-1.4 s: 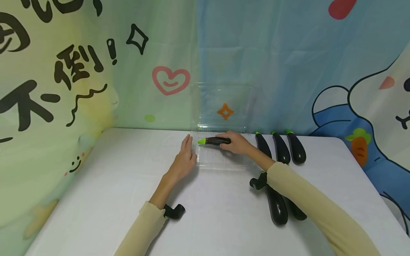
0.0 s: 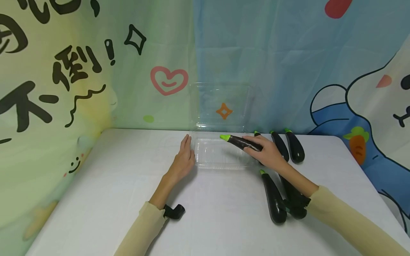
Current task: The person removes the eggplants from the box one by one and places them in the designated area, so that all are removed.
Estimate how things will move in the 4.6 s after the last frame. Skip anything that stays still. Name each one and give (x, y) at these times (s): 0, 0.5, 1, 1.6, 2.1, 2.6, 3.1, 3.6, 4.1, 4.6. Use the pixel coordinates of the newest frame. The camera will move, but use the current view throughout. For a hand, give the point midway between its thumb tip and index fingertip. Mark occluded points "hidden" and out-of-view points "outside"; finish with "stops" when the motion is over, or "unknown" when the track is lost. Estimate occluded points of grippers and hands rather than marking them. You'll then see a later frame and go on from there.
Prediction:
dark purple eggplant with green stem: (243, 144) (257, 149) (285, 154) (308, 170) (312, 176) (314, 186) (313, 188) stops
right hand: (248, 142) (263, 146) (291, 153) (311, 166) (317, 171) (314, 177) (313, 180) (310, 179) stops

